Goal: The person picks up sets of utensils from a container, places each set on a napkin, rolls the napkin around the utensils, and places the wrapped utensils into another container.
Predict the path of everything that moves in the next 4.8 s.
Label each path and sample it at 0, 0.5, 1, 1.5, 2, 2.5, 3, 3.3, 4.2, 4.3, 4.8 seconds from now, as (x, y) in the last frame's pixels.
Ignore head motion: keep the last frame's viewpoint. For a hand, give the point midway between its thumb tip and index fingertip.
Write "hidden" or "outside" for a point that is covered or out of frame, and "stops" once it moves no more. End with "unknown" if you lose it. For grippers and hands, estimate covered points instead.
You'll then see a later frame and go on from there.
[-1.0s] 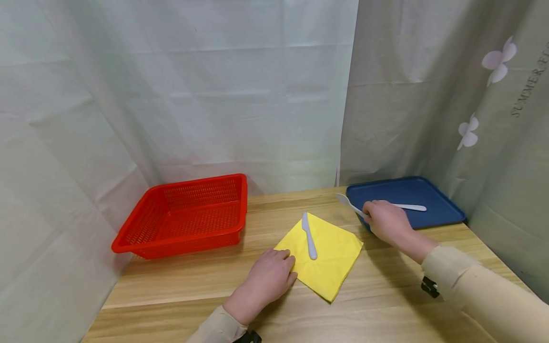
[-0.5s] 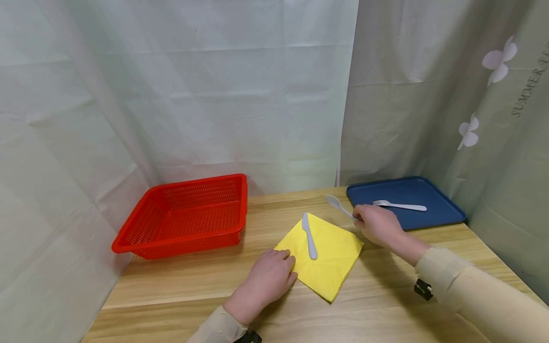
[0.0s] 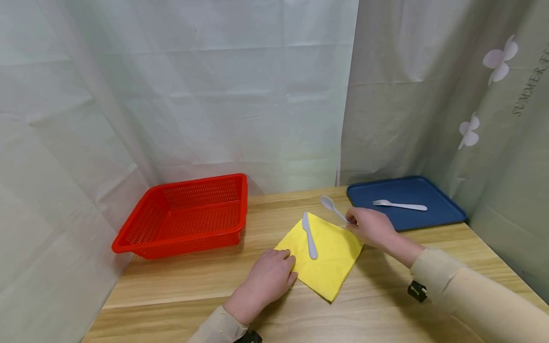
white plastic spoon: (337, 212) (331, 214) (328, 218) (323, 224) (319, 230) (319, 231) stops
right hand: (338, 226) (330, 227) (326, 229) (320, 236) (316, 241) (314, 242) (313, 243) stops

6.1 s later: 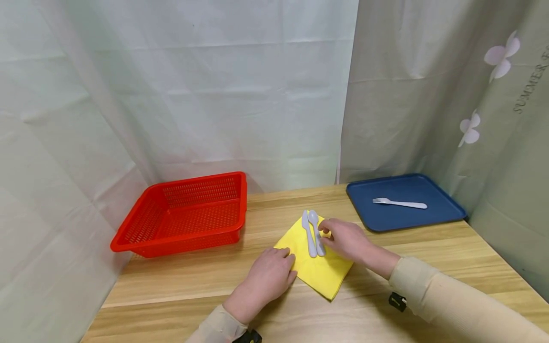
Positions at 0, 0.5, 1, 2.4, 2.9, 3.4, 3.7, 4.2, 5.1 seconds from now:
right hand: (313, 237) (315, 230) (321, 222) (345, 209) (355, 205) unknown

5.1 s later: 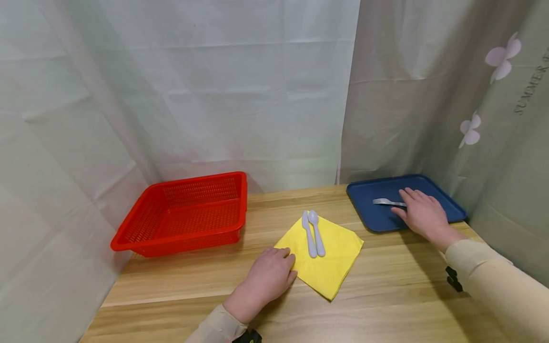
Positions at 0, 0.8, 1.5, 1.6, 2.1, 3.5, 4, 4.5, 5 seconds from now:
right hand: (389, 201) (393, 206) (393, 209) (392, 209) (393, 212) (393, 216) (393, 214) (393, 213) (386, 209)

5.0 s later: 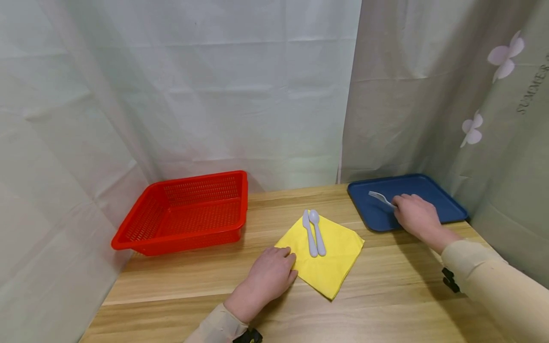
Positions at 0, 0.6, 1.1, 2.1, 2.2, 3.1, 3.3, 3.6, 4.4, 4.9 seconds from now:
white plastic fork: (391, 205) (380, 202) (367, 205) (345, 212) (344, 213) (332, 228) (330, 228) (328, 229) (326, 232) (324, 231)
right hand: (387, 209) (374, 207) (361, 209) (339, 217) (337, 218) (323, 230) (323, 230) (321, 230) (318, 235) (320, 244)

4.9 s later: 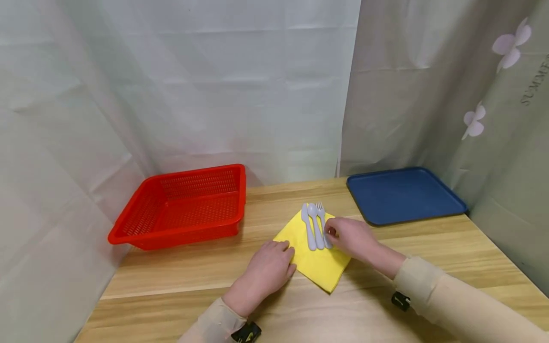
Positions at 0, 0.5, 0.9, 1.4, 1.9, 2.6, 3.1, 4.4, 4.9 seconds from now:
white plastic fork: (323, 225) (325, 226) (329, 228) (335, 218) stops
left hand: (284, 261) (283, 262) (283, 261) (290, 262) (298, 268) (299, 276) (300, 277) (300, 264) (300, 246)
right hand: (319, 237) (320, 239) (323, 241) (329, 249) (329, 261) (330, 275) (330, 275) (328, 262) (332, 252)

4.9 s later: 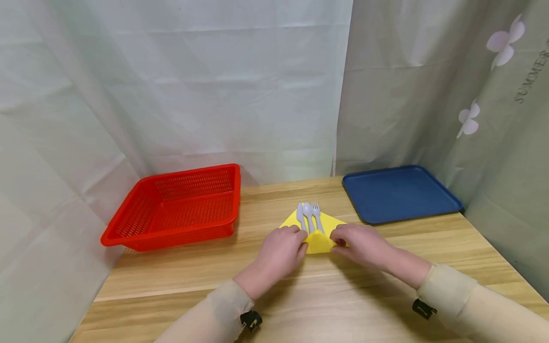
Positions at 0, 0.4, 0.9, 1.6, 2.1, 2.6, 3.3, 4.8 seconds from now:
left hand: (295, 246) (295, 237) (294, 233) (292, 230) (290, 231) (289, 230) (294, 229) (306, 253)
right hand: (327, 252) (325, 244) (323, 239) (324, 237) (323, 237) (315, 234) stops

